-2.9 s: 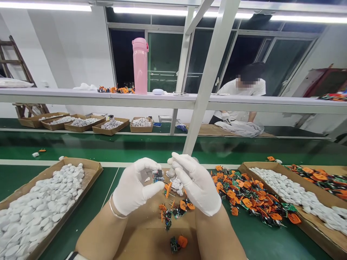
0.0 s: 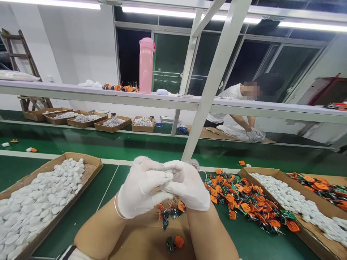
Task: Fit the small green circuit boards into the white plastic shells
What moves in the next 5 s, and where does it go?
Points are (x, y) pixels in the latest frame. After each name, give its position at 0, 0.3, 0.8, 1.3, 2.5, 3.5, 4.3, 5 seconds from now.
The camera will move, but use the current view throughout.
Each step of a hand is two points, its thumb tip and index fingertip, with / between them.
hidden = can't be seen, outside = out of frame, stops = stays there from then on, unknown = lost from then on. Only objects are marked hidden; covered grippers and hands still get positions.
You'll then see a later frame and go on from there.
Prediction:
green circuit board with orange plug: (162, 188) (158, 187) (157, 180) (159, 184) (164, 183) (170, 183) (167, 184) (165, 184)
white plastic shell: hidden hidden (164, 179) (163, 178) (170, 180) hidden (163, 185) (159, 189)
left hand: (171, 186)/(172, 178) (171, 183)/(169, 178) (164, 176)/(163, 173) (165, 182)/(163, 178) (164, 187)/(170, 169) (165, 187)/(168, 184) (172, 191)/(171, 175) (164, 213)/(170, 170)
right hand: (162, 187)/(163, 168) (162, 187)/(164, 169) (162, 181)/(157, 166) (159, 185)/(159, 182) (164, 188)/(160, 176) (152, 204)/(160, 193) (161, 189)/(166, 188) (165, 196)/(159, 191)

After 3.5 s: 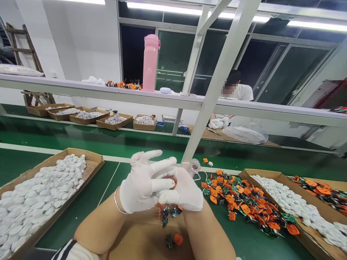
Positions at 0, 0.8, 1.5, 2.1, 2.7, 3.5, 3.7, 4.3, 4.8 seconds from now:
green circuit board with orange plug: (171, 182) (169, 182) (167, 182) (167, 179) (169, 178) (167, 189) (170, 180) (171, 184) (174, 187)
white plastic shell: hidden (165, 183) (161, 188) (162, 179) (163, 176) (161, 179) (160, 177) (160, 191) (161, 194)
left hand: (166, 185)/(169, 183) (174, 190)/(173, 174) (165, 211)/(173, 169) (164, 183)/(165, 168) (163, 189)/(168, 168) (164, 185)/(168, 167) (170, 185)/(168, 165) (164, 188)/(157, 189) (169, 189)/(164, 189)
right hand: (154, 202)/(162, 191) (163, 187)/(168, 187) (168, 195)/(161, 189) (162, 183)/(166, 167) (167, 184)/(165, 165) (169, 179)/(162, 178) (175, 170)/(161, 169) (156, 199)/(159, 195) (159, 202)/(166, 194)

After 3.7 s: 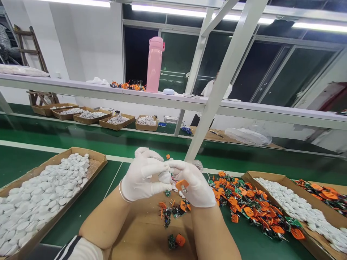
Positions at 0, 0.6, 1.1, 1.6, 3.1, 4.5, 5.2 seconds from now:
green circuit board with orange plug: (175, 181) (175, 184) (179, 187) (177, 180) hidden (173, 182) (174, 179)
white plastic shell: (165, 177) (164, 191) (166, 194) (167, 181) hidden (165, 183) (166, 179)
left hand: (175, 185)/(173, 165) (168, 188)/(161, 189) (173, 189)/(169, 189) (174, 189)/(174, 172) (176, 188)/(177, 177) (175, 191)/(175, 169) (169, 183)/(177, 169)
right hand: (180, 170)/(165, 169) (161, 198)/(163, 194) (164, 202)/(170, 194) (172, 185)/(166, 181) (166, 185)/(170, 188) (173, 194)/(180, 179) (170, 189)/(181, 180)

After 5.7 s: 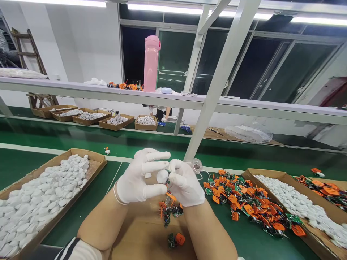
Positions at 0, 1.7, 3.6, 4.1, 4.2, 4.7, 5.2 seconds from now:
green circuit board with orange plug: (169, 183) (167, 188) (157, 151) (154, 154) stops
white plastic shell: (162, 176) (157, 191) (153, 151) (151, 154) stops
left hand: (167, 187)/(168, 164) (166, 189)/(161, 187) (152, 148)/(150, 147) unknown
right hand: (170, 174)/(172, 174) (152, 201)/(169, 196) (174, 184)/(171, 176) (182, 190)/(179, 185) (183, 187)/(180, 185) (180, 184)/(177, 182) (181, 184)/(179, 184)

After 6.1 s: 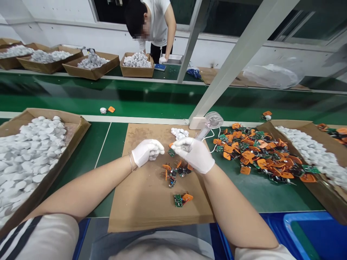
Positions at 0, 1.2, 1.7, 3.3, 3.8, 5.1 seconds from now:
green circuit board with orange plug: (172, 152) (172, 152) (172, 152) (163, 153) (162, 157) (164, 166)
white plastic shell: (175, 147) (167, 147) hidden hidden hidden hidden
left hand: (163, 148)/(163, 151) (166, 154)/(162, 145) (158, 150)/(160, 147) (161, 150)/(161, 148) (163, 162)/(159, 152) (167, 167)/(166, 159)
right hand: (173, 148)/(176, 147) (173, 148)/(168, 144) (173, 143)/(170, 139) (171, 161)/(157, 165) (174, 154)/(172, 145) (170, 166)/(169, 163)

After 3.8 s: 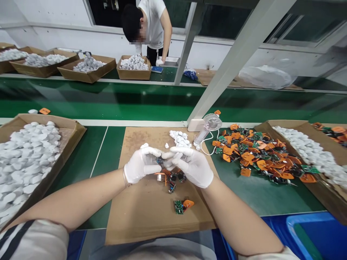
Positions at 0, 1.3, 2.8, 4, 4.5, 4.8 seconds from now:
green circuit board with orange plug: (160, 162) (163, 172) (157, 175) (162, 181) (165, 187) (166, 189)
left hand: (162, 167)/(158, 157) (166, 173)/(165, 165) (169, 180)/(168, 163) (172, 187)/(168, 167) (170, 180)/(171, 170) (167, 178)/(167, 176)
right hand: (173, 159)/(171, 149) (170, 172)/(169, 169) (168, 181)/(161, 165) (163, 184)/(163, 178) (165, 179)/(161, 174) (168, 180)/(158, 174)

